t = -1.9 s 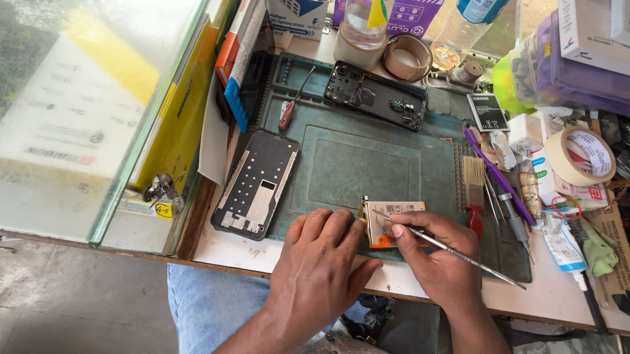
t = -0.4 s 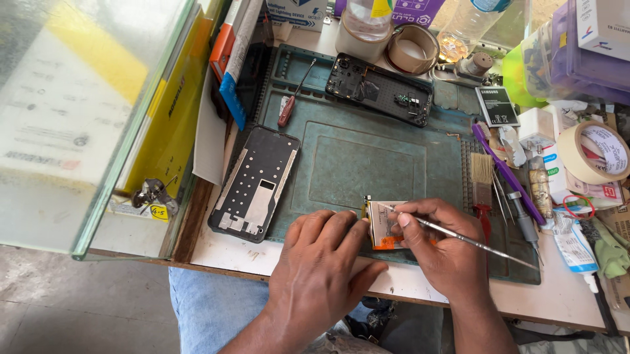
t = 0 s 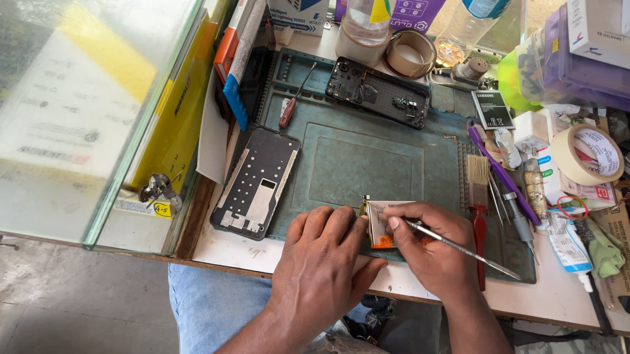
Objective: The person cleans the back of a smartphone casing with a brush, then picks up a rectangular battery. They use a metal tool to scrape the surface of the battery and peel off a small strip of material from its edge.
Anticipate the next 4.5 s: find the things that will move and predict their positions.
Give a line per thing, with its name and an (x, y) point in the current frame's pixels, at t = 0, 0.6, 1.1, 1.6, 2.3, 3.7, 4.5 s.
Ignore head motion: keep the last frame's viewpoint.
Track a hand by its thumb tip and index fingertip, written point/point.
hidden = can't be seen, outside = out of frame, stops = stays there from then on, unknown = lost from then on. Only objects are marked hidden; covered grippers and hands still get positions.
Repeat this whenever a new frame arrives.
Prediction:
thin metal scraping tool: (450, 245) (443, 246) (455, 246) (455, 246) (454, 249) (465, 251) (453, 267)
right hand: (393, 221)/(389, 213) (390, 223)/(386, 216) (399, 232)/(394, 232) (396, 235)/(391, 231) (396, 238)/(392, 236) (415, 226)/(412, 212) (393, 245)/(394, 235)

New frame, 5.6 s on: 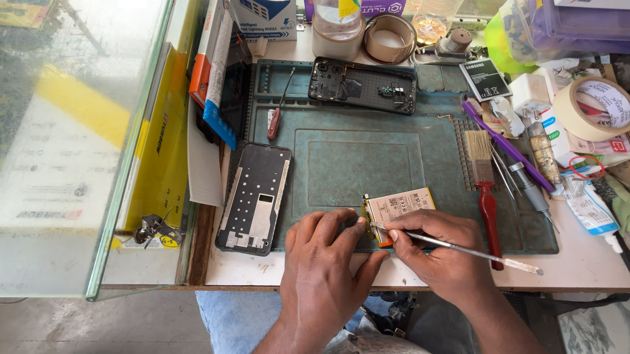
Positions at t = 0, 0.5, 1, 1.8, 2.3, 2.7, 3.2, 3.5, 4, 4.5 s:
thin metal scraping tool: (456, 248) (459, 247) (458, 248) (458, 248) (457, 248) (466, 249) (465, 246) (460, 245) (448, 238) (447, 233)
right hand: (395, 237)/(391, 225) (396, 237)/(393, 226) (397, 238)/(394, 227) (397, 238)/(393, 228) (396, 238)/(393, 228) (398, 240)/(397, 234) (399, 233)/(395, 222) (395, 225)/(394, 211) (383, 221)/(385, 212) (383, 218)/(385, 210)

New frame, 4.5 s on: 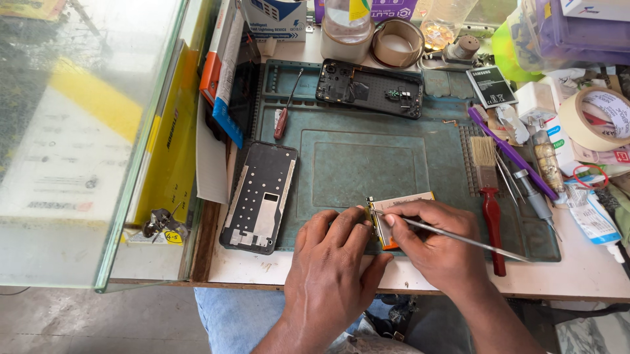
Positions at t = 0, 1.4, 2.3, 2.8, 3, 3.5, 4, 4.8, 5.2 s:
thin metal scraping tool: (454, 236) (460, 232) (466, 227) (461, 232) (464, 234) (492, 247) (469, 246) stops
left hand: (386, 256)/(366, 228) (386, 258)/(364, 226) (387, 257)/(364, 223) (388, 257)/(364, 213) (387, 258)/(364, 215) (388, 259)/(364, 213) (380, 279)/(362, 232) (391, 298)/(369, 240) (390, 298)/(370, 239)
right hand: (389, 219)/(391, 211) (395, 220)/(394, 212) (400, 216)/(397, 212) (395, 220)/(394, 213) (397, 224)/(398, 219) (415, 227)/(415, 224) (401, 231)/(401, 227) (395, 234)/(398, 231) (395, 233)/(397, 230)

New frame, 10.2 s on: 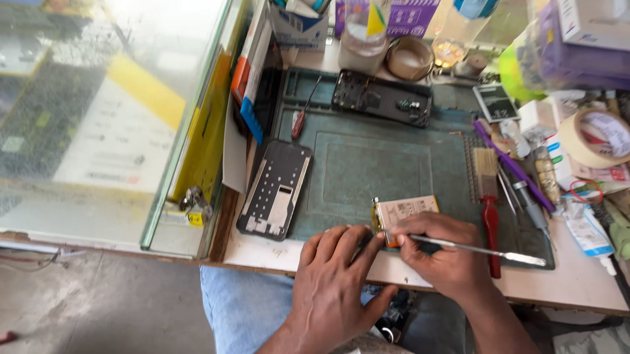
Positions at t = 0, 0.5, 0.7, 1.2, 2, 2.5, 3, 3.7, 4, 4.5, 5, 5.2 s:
thin metal scraping tool: (465, 247) (460, 256) (450, 250) (458, 250) (457, 254) (457, 256) (456, 256) (457, 255) (456, 257) (456, 255) (466, 235) (455, 235)
right hand: (401, 239)/(399, 229) (398, 240)/(399, 230) (398, 238)/(399, 228) (397, 238)/(399, 228) (397, 239)/(399, 229) (397, 239)/(400, 228) (397, 239)/(400, 229) (397, 238)/(399, 228) (396, 239)/(399, 229) (396, 239)/(399, 228) (404, 226)/(402, 212) (399, 221)/(397, 205)

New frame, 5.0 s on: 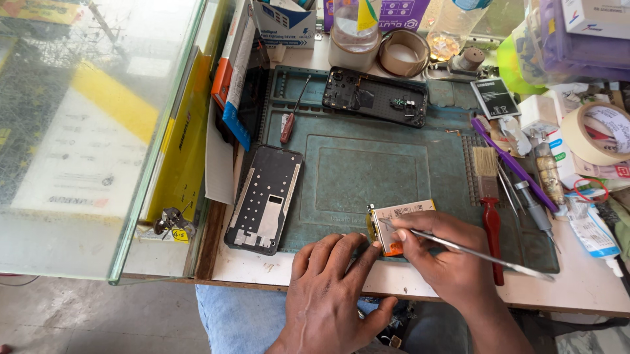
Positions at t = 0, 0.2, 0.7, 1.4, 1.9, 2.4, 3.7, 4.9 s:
thin metal scraping tool: (466, 250) (454, 249) (450, 247) (452, 251) (464, 237) hidden (425, 162) (425, 162)
left hand: (388, 305)/(372, 246) (388, 305)/(374, 246) (386, 308)/(372, 249) (387, 306)/(372, 246) (390, 307)/(369, 239) (390, 305)/(366, 237) (402, 198)/(397, 191) (396, 209)/(399, 209)
right hand: (401, 237)/(398, 222) (395, 232)/(393, 215) (390, 229)/(387, 217) (390, 234)/(388, 223) (426, 216)/(421, 203) (444, 193)/(465, 195) (425, 217)/(423, 202) (437, 215)/(430, 210)

